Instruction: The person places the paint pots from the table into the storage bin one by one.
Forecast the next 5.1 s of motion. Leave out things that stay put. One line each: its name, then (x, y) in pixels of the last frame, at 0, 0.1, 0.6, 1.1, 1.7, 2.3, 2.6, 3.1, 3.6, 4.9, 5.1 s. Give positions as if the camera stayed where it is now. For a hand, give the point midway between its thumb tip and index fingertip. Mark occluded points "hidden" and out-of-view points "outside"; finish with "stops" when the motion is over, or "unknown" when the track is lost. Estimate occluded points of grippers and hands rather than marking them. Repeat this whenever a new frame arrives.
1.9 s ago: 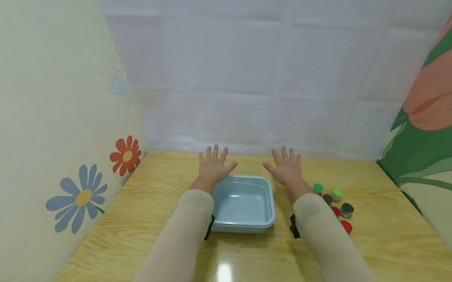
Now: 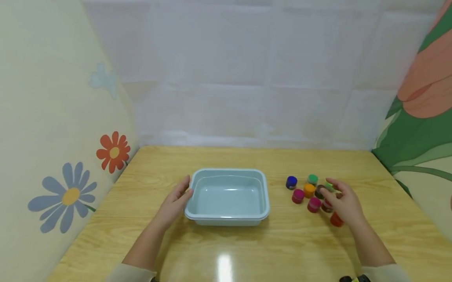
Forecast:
bright red paint pot: (337, 220) (337, 220) (337, 220) (339, 218) (340, 217) (330, 206) (317, 198) (286, 185) (255, 180) (209, 187) (209, 191)
right hand: (308, 182) (310, 185) (320, 199) (320, 209) (321, 208) (310, 199) (297, 192) (268, 181) (237, 177) (192, 187) (192, 190)

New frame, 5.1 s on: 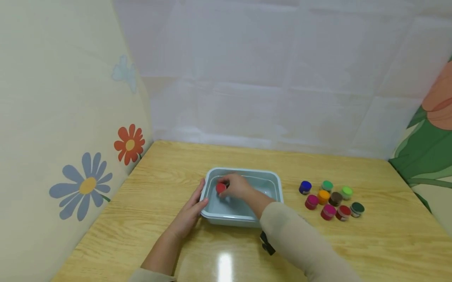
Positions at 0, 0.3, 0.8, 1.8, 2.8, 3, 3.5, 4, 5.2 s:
dark green paint pot: (357, 210) (357, 210) (357, 210) (357, 210) (357, 210) (357, 210) (357, 210) (357, 209) (361, 200)
right hand: (204, 188) (204, 189) (205, 189) (237, 176) (318, 182) (328, 187) (341, 196) (340, 200) (341, 195)

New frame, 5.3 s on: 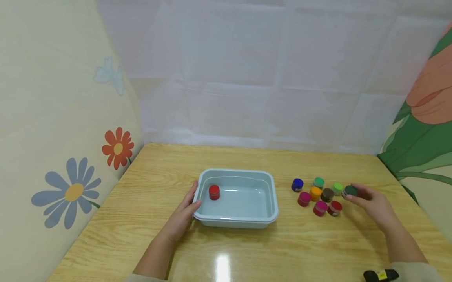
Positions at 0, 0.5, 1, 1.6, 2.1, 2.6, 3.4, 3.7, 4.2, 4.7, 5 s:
dark green paint pot: (350, 193) (330, 185) (302, 180) (274, 175) (246, 178) (232, 185) (226, 191) stops
right hand: (331, 188) (311, 180) (285, 177) (256, 173) (230, 178) (215, 185) (210, 190) (209, 190) (216, 181) (233, 176) (244, 173)

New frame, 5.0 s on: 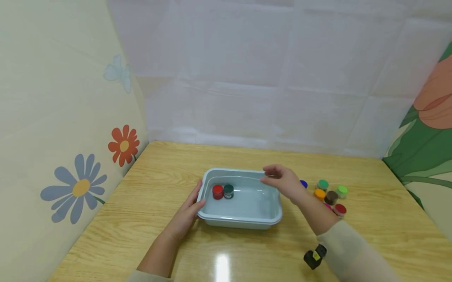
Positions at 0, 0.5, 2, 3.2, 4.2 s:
dark red paint pot: (340, 210) (340, 210) (340, 210) (341, 209) (322, 191)
right hand: (247, 173) (272, 172) (321, 201) (323, 203) (302, 187)

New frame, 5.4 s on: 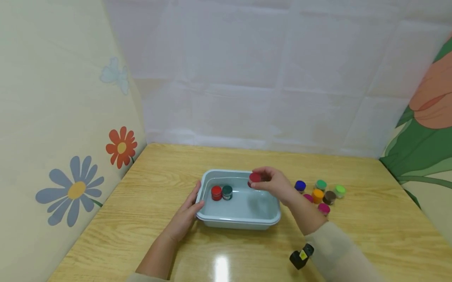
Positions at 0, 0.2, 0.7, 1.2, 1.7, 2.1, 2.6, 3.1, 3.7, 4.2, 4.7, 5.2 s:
dark red paint pot: (254, 179) (249, 180) (242, 185) (240, 190) stops
right hand: (237, 177) (232, 178) (225, 183) (223, 188) (222, 190) (223, 186) (232, 178) (250, 174) (271, 175) (291, 180) (303, 189) (305, 197)

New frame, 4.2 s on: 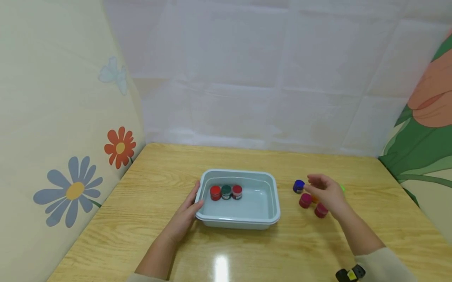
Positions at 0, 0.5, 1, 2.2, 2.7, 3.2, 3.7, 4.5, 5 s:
magenta paint pot: (321, 211) (321, 211) (321, 211) (322, 210) (320, 204) (312, 194) (298, 188) (270, 180) (255, 179)
right hand: (290, 180) (302, 189) (305, 197) (304, 203) (302, 198) (294, 190) (281, 182) (253, 176) (239, 175)

